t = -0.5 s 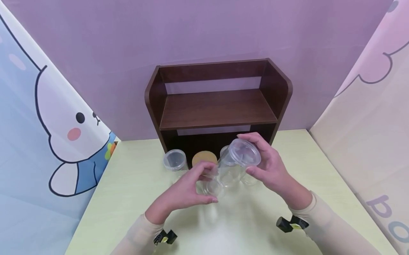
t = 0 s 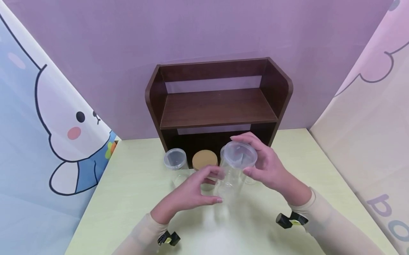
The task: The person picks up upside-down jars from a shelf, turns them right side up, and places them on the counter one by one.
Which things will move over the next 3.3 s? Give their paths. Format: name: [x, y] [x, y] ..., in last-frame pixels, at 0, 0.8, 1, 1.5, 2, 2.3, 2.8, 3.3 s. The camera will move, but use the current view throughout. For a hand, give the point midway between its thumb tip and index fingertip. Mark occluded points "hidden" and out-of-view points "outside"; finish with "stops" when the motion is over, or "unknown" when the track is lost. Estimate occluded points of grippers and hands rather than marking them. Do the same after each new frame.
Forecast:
clear plastic jar with translucent lid: [233, 173] [234, 177] [236, 178] [241, 175] [242, 177] [242, 182] stops
left hand: [222, 187] [220, 184] [215, 180] [208, 180] stops
right hand: [236, 154] [233, 162] [236, 164] [241, 163] [242, 166] [242, 169] [242, 172] unknown

